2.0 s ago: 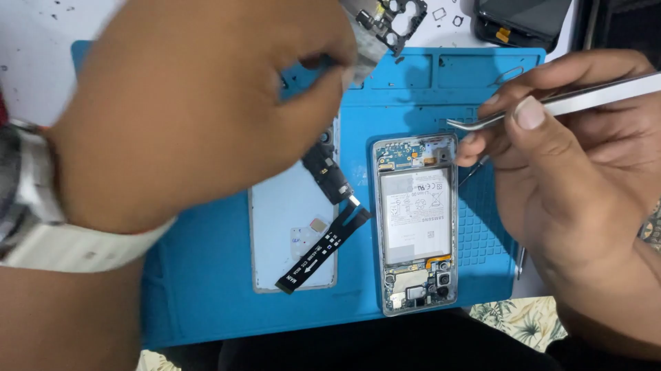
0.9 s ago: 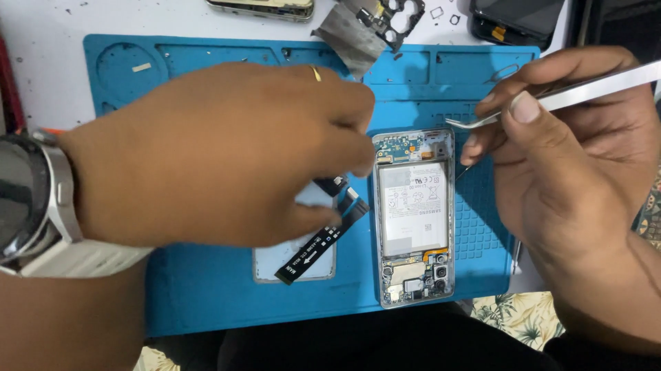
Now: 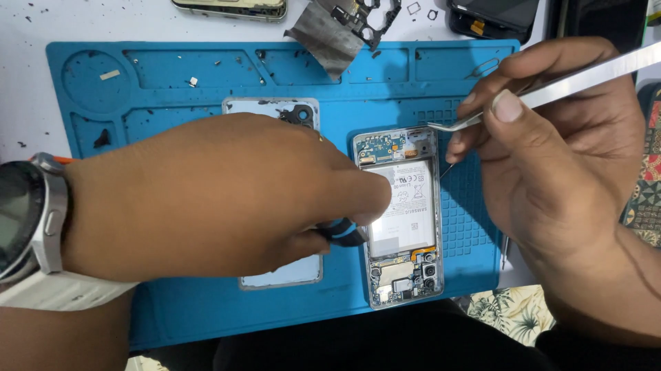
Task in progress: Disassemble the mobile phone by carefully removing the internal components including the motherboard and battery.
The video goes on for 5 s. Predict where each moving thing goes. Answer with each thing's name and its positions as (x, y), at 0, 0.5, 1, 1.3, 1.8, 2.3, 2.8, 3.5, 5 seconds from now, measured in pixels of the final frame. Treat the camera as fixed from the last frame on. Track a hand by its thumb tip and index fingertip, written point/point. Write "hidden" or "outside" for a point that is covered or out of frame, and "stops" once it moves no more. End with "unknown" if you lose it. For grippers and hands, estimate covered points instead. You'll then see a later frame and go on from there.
opened Samsung phone: (399, 217) (399, 217) (405, 217) (411, 233) (415, 202) (491, 56) (461, 48) (402, 199) (401, 213)
curved metal tweezers: (553, 91) (454, 115) (473, 120) (477, 106) (516, 88) outside (634, 46) (461, 146) (453, 151)
black flex cable with white print: (349, 236) (326, 216) hidden hidden hidden (303, 218) (303, 218) hidden hidden
left hand: (314, 238)/(317, 216) (321, 253)/(325, 206) (318, 206)/(316, 219) (320, 190)/(303, 217) (372, 196)/(363, 172) (384, 143)/(394, 18) (308, 10)/outside (390, 183)/(423, 80) (377, 182)/(408, 106)
right hand: (500, 100)/(518, 66) (441, 119)/(439, 106) (441, 134)/(430, 112) (441, 141)/(419, 120) (477, 110)/(458, 104) (638, 30)/(649, 1) (659, 33)/(572, 52) (420, 169)/(425, 79) (432, 167)/(417, 114)

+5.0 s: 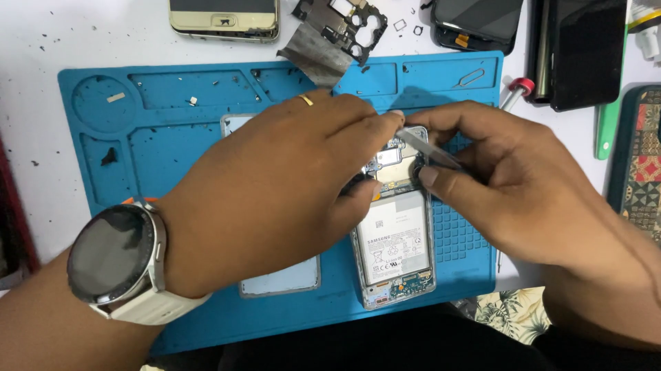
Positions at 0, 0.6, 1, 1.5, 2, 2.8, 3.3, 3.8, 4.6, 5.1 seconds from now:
curved metal tweezers: (441, 158) (458, 119) (535, 88) (508, 126) (503, 131) (499, 137) (501, 138) (505, 134) (499, 145) (501, 141)
left hand: (367, 189)/(394, 117) (354, 188)/(360, 157) (348, 200)/(364, 171) (351, 198)/(366, 166) (346, 198)/(368, 165) (346, 202)/(376, 168) (350, 205)/(383, 168) (335, 175)/(378, 168) (360, 215)/(370, 172) (358, 214)/(367, 171)
right hand: (421, 174)/(405, 124) (446, 138)/(420, 121) (509, 100)/(475, 86) (457, 150)/(476, 118) (450, 153)/(469, 128) (449, 158)/(462, 134) (451, 158)/(454, 147) (459, 154)/(468, 134) (449, 166)/(461, 142) (454, 160)/(458, 145)

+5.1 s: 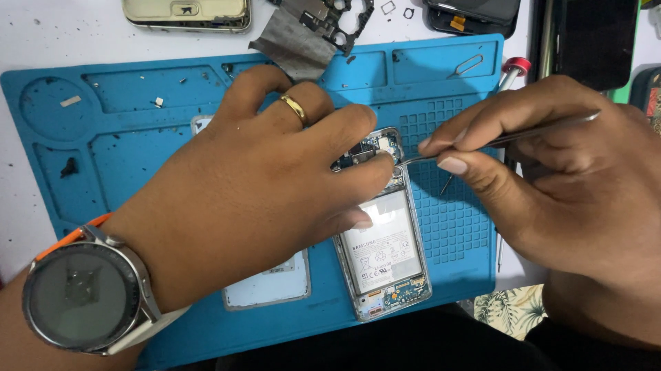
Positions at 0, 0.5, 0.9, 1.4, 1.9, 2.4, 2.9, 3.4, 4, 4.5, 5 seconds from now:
opened Samsung phone: (379, 226) (379, 225) (379, 226) (379, 228) (377, 229) (373, 228) (354, 236) (342, 237) stops
curved metal tweezers: (501, 140) (501, 136) (498, 147) (507, 145) (518, 122) (490, 131) (476, 141) (481, 197) (468, 220) (475, 192) (480, 167)
left hand: (346, 221)/(353, 176) (345, 220)/(364, 179) (347, 222)/(356, 180) (348, 222)/(369, 169) (344, 227)/(361, 170) (334, 226)/(348, 174) (316, 228)/(354, 186) (316, 230)/(315, 194) (315, 231)/(307, 195) (316, 226)/(310, 197) (326, 189)/(335, 186)
right hand: (448, 162)/(452, 145) (446, 161)/(454, 141) (442, 171)/(460, 138) (452, 170)/(462, 126) (452, 155)/(477, 120) (442, 160)/(451, 141) (432, 172)/(437, 151) (422, 207)/(439, 181) (417, 222)/(420, 197) (433, 216)/(430, 175) (426, 190)/(428, 181)

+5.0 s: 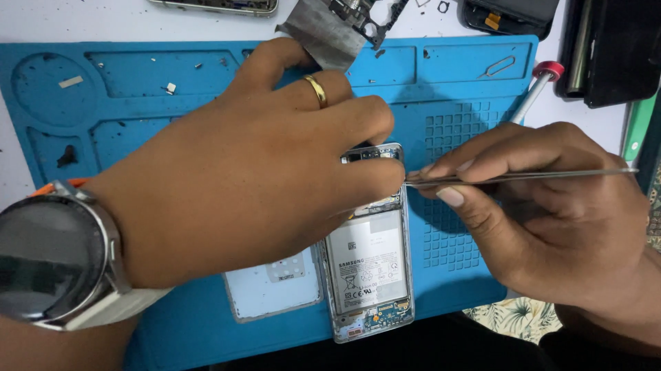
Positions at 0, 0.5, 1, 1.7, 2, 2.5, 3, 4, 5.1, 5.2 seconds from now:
curved metal tweezers: (518, 176) (517, 163) (520, 163) (518, 166) (519, 164) (515, 170) (520, 169) (520, 159) (517, 164) (517, 164)
left hand: (352, 192)/(362, 190) (328, 179)/(384, 201) (325, 169)/(359, 207) (363, 171)/(343, 213) (372, 176)/(340, 212) (373, 178)/(337, 209) (346, 177)/(336, 200) (328, 174)/(359, 194) (327, 165)/(339, 208) (325, 165)/(336, 210)
right hand: (456, 197)/(459, 188) (451, 188)/(456, 179) (446, 190)/(468, 154) (447, 191)/(468, 158) (449, 195)/(469, 156) (449, 198)/(467, 159) (452, 194)/(471, 159) (453, 189)/(472, 150) (447, 191)/(463, 159) (449, 193)/(458, 156)

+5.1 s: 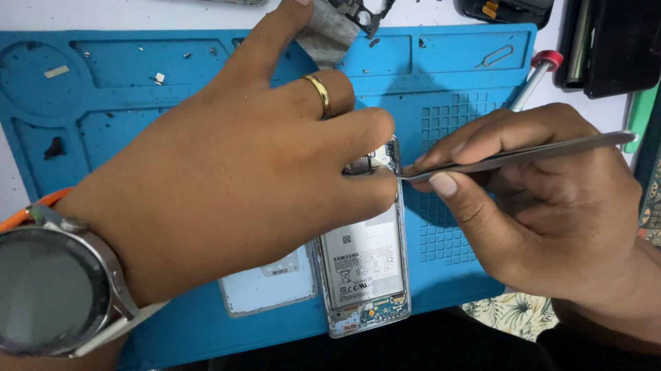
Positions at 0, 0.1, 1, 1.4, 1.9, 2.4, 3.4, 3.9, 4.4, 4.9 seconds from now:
curved metal tweezers: (514, 157) (515, 157) (525, 155) (529, 151) (521, 172) (514, 156) (514, 155) (520, 157) (524, 155) (527, 151)
left hand: (321, 159)/(334, 202) (319, 159)/(331, 205) (342, 167)/(336, 208) (333, 169)/(361, 185) (324, 145)/(332, 181) (300, 178)/(360, 189) (322, 166)/(337, 201) (343, 169)/(340, 203) (348, 167)/(351, 197) (349, 175)/(346, 196)
right hand: (444, 184)/(460, 152) (446, 187)/(455, 149) (452, 181)/(482, 142) (455, 183)/(482, 138) (453, 200)/(474, 161) (451, 188)/(451, 153) (445, 187)/(450, 150) (446, 188)/(464, 148) (453, 189)/(472, 143) (454, 187)/(478, 141)

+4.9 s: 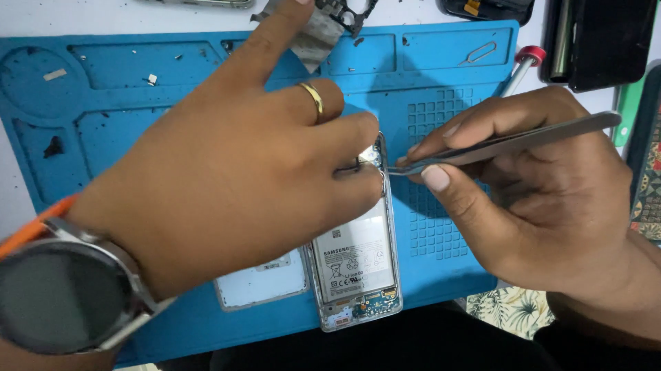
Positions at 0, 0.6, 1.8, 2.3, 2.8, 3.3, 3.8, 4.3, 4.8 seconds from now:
curved metal tweezers: (504, 145) (498, 174) (494, 162) (495, 157) (493, 154) (497, 157) (484, 210) (496, 166) (499, 169)
left hand: (338, 172)/(335, 192) (312, 152)/(318, 173) (333, 172)/(340, 191) (343, 176)/(338, 198) (340, 160)/(324, 190) (329, 164)/(323, 186) (310, 181)/(336, 180) (309, 167)/(321, 181) (317, 173)/(329, 187)
right hand: (437, 181)/(457, 136) (442, 200)/(439, 150) (432, 191)/(436, 151) (435, 189)/(441, 145) (431, 178)/(437, 178) (439, 185)/(436, 156) (445, 223)/(429, 188) (433, 189)/(429, 162) (435, 193)/(431, 161)

